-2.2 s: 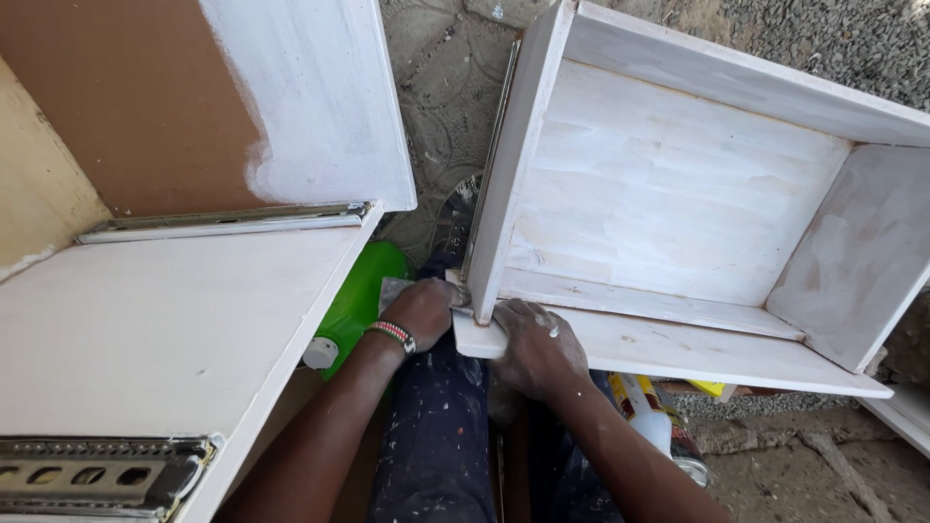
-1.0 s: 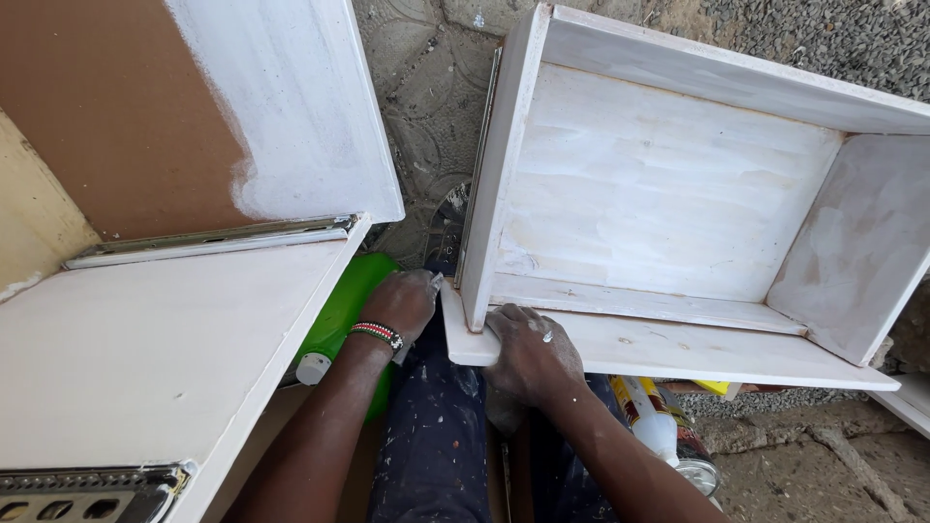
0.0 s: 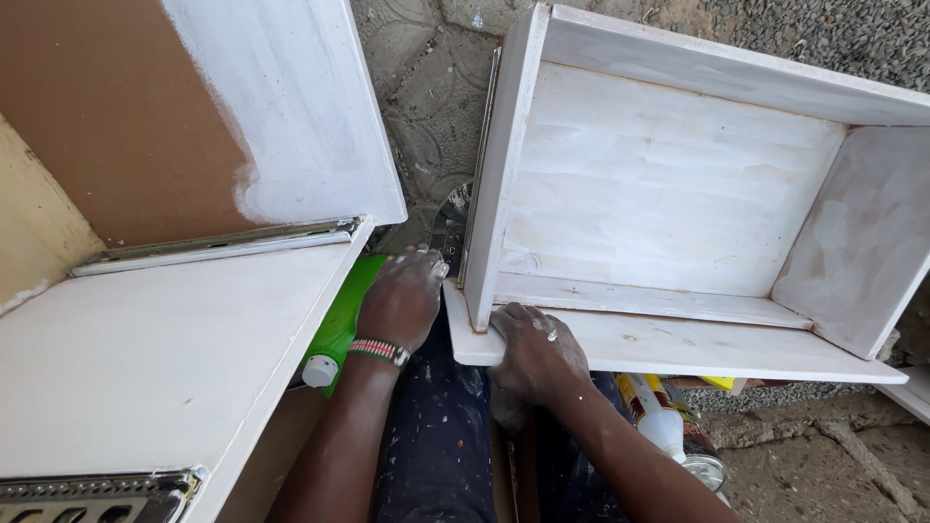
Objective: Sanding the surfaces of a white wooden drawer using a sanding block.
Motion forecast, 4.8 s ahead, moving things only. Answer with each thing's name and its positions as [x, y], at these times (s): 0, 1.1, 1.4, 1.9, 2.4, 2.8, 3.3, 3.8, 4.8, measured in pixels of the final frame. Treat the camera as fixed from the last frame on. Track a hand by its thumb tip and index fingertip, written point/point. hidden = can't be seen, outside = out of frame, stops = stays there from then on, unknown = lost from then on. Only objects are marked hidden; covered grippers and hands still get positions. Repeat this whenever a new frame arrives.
white wooden drawer with gold handle: [674, 211] [724, 234] [713, 231] [717, 237] [669, 238] [663, 245] [665, 246] [672, 241] [688, 237]
grey sandpaper pad: [430, 267] [498, 343] [510, 343] [679, 363] [820, 376] [714, 356] [663, 354] [599, 350] [702, 363]
left hand: [432, 284]/[435, 266] [490, 383]/[494, 348] [589, 362]/[571, 370] [693, 362]/[667, 359] [648, 373]/[608, 346] [627, 346]/[583, 346] [613, 316]/[578, 330] [580, 281]/[552, 292] [589, 255]/[572, 276]
right hand: [490, 366]/[490, 327] [440, 430]/[440, 387] [688, 391]/[685, 371] [665, 387]/[660, 353] [803, 373]/[800, 383] [715, 358]/[694, 352] [662, 369]/[637, 358] [573, 376]/[578, 384] [677, 377]/[670, 383]

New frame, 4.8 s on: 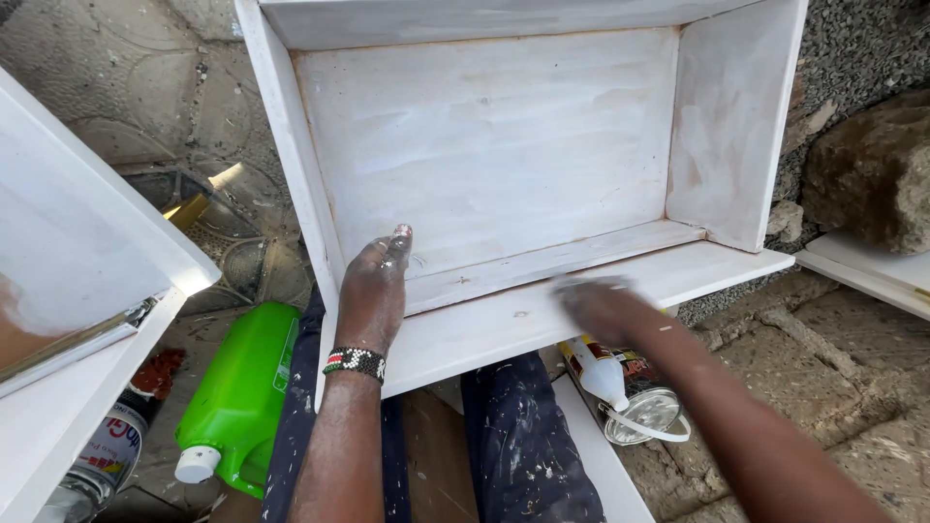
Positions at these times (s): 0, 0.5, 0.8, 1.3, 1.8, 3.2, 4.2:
white wooden drawer with gold handle: [506, 174] [507, 175] [515, 179] [541, 160] [529, 161] [547, 165] [439, 128]
grey sandpaper pad: [593, 293] [656, 271] [553, 299] [465, 302] [492, 301] [608, 286] [468, 278]
left hand: [403, 230]/[409, 255] [484, 248]/[467, 257] [512, 267]/[487, 275] [438, 260]/[420, 281] [368, 222]/[370, 236] [540, 306]/[551, 296] [373, 254]/[394, 259]
right hand: [571, 316]/[572, 322] [607, 279]/[609, 297] [539, 321]/[534, 310] [453, 344]/[453, 343] [446, 316]/[464, 335] [611, 316]/[603, 291] [461, 302]/[457, 273]

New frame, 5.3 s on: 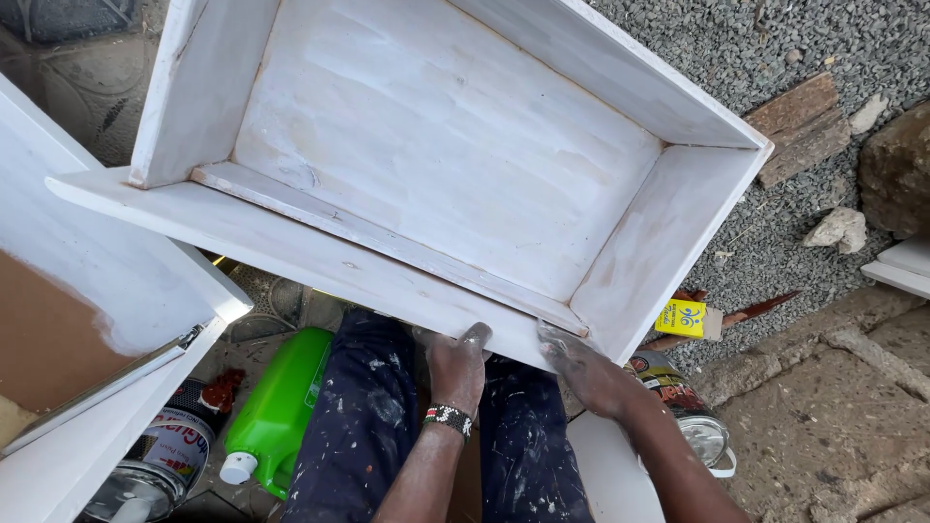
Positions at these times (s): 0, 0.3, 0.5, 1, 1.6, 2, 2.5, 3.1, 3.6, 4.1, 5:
white wooden drawer with gold handle: [443, 160] [457, 160] [460, 154] [452, 152] [440, 156] [440, 161] [435, 161] [434, 171] [451, 179] [477, 196] [437, 196]
grey sandpaper pad: [561, 344] [483, 307] [558, 335] [547, 324] [549, 327] [555, 330] [553, 334] [512, 328] [779, 374] [651, 353] [731, 310]
left hand: [488, 326]/[435, 316] [459, 291]/[425, 303] [461, 301]/[426, 304] [475, 304]/[468, 312] [427, 279]/[461, 296] [409, 282]/[466, 290] [483, 300]/[496, 308] [473, 290]/[510, 314] [627, 330]/[602, 314] [712, 277]/[684, 245] [614, 303]/[593, 319]
right hand: [555, 351]/[542, 352] [490, 321]/[481, 318] [547, 342]/[544, 341] [550, 341]/[543, 332] [547, 350]/[539, 341] [553, 351]/[547, 342] [554, 353]/[548, 340] [514, 365]/[512, 334] [776, 401]/[782, 397] [650, 343]/[642, 336] [714, 312]/[734, 300]

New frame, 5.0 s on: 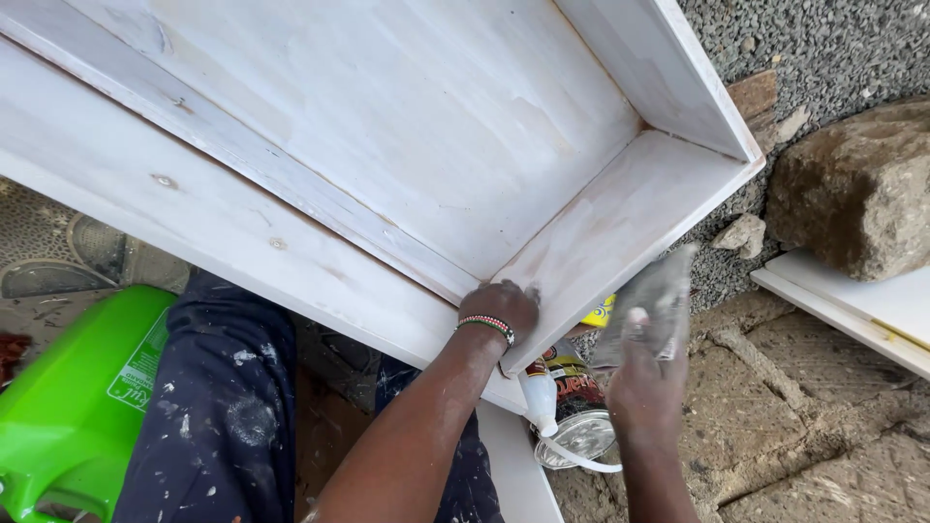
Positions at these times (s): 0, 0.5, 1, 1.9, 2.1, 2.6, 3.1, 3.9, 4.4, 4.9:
white wooden drawer with gold handle: [334, 123] [348, 104] [368, 106] [357, 104] [344, 110] [330, 109] [336, 103] [434, 97] [394, 60] [389, 45]
grey sandpaper pad: [654, 308] [525, 259] [538, 267] [542, 316] [523, 299] [598, 203] [533, 310] [507, 294] [513, 282] [487, 267]
left hand: [529, 284]/[504, 298] [462, 270]/[449, 259] [465, 268]/[450, 261] [464, 260]/[449, 249] [461, 261]/[454, 257] [462, 275]/[461, 279] [534, 306]/[533, 285] [490, 326]/[478, 312] [491, 318]/[483, 312] [478, 310]/[463, 305]
right hand: [639, 309]/[657, 297] [517, 289]/[518, 285] [524, 305]/[531, 317] [513, 369]/[520, 375] [497, 358]/[509, 347] [555, 244]/[569, 231] [514, 317]/[509, 323] [693, 237]/[670, 220] [604, 291]/[578, 280] [570, 287]/[533, 279]

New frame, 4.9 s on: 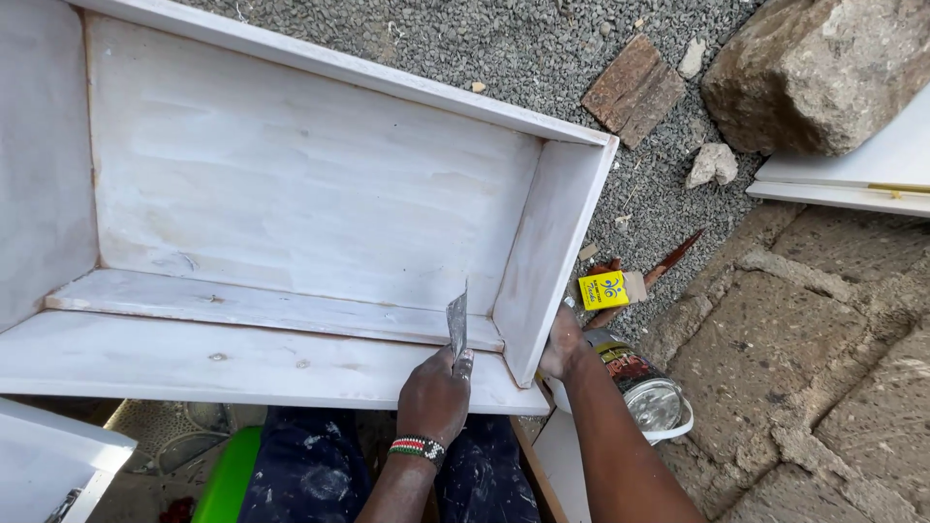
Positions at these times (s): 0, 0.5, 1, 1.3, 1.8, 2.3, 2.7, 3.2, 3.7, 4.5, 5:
white wooden drawer with gold handle: [298, 211] [292, 227] [335, 219] [307, 224] [301, 226] [301, 225] [296, 220] [326, 219] [270, 193] [282, 190] [225, 105]
grey sandpaper pad: [458, 323] [426, 328] [426, 326] [418, 397] [416, 380] [280, 384] [217, 376] [324, 388] [362, 326] [538, 301] [370, 195]
left hand: [464, 363]/[458, 361] [435, 364]/[436, 361] [448, 404]/[440, 386] [333, 382]/[337, 437] [158, 414]/[232, 400] [184, 406]/[242, 393] [183, 404]/[235, 397] [177, 404]/[203, 394] [115, 366]/[169, 366] [155, 198]/[220, 211] [126, 79]/[124, 110]
right hand: [544, 296]/[519, 301] [584, 235]/[568, 218] [424, 351]/[440, 317] [443, 417]/[429, 378] [431, 425]/[424, 388] [331, 428]/[330, 386] [298, 429]/[274, 366] [338, 424]/[335, 380] [388, 362]/[362, 325] [493, 299]/[531, 246] [280, 224]/[319, 147]

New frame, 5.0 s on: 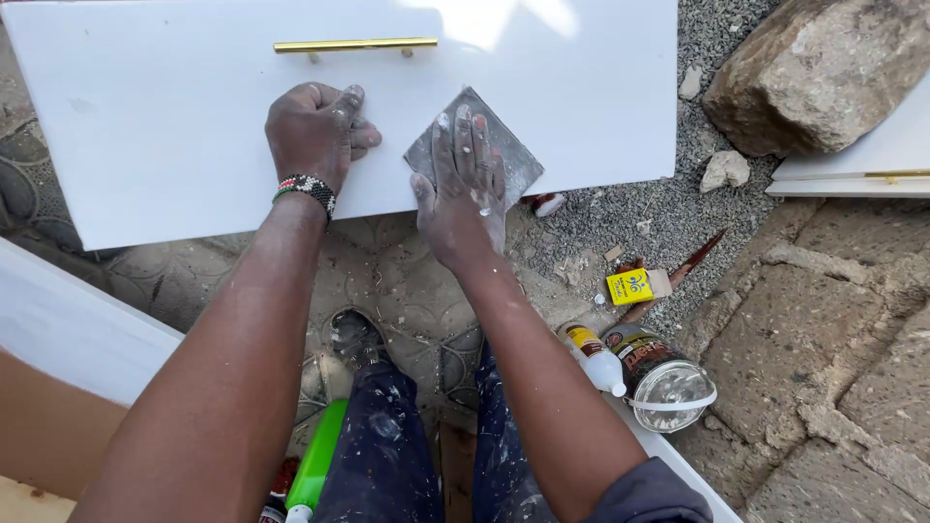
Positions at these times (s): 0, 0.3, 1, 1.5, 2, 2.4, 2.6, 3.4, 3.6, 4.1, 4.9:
white wooden drawer with gold handle: [356, 102] [356, 102] [356, 102] [356, 102] [356, 102] [356, 102] [356, 102] [447, 174] [452, 173] [473, 161] [461, 140]
grey sandpaper pad: [474, 157] [486, 169] [527, 185] [527, 185] [527, 185] [462, 223] [461, 243] [414, 160] [465, 174] [371, 210] [258, 215]
small white and reddish-brown rag wad: [546, 203] [546, 203] [589, 230] [608, 243] [708, 199] [708, 199] [708, 199] hidden hidden hidden hidden
left hand: [350, 88]/[347, 105] [405, 144]/[401, 142] [554, 306]/[537, 292] [605, 286]/[578, 273] [610, 272]/[617, 268] [435, 220]/[429, 178] [405, 217]/[411, 184] [277, 148]/[251, 105] [277, 149]/[249, 103] [214, 168]/[131, 130] [68, 197]/[126, 164]
right hand: [416, 180]/[441, 129] [445, 194]/[463, 150] [547, 270]/[554, 260] [613, 253]/[612, 256] [648, 252]/[648, 244] [471, 247]/[477, 235] [478, 232]/[494, 228] [383, 188]/[411, 149] [427, 177]/[465, 134] [339, 236]/[363, 181] [252, 232]/[253, 175]

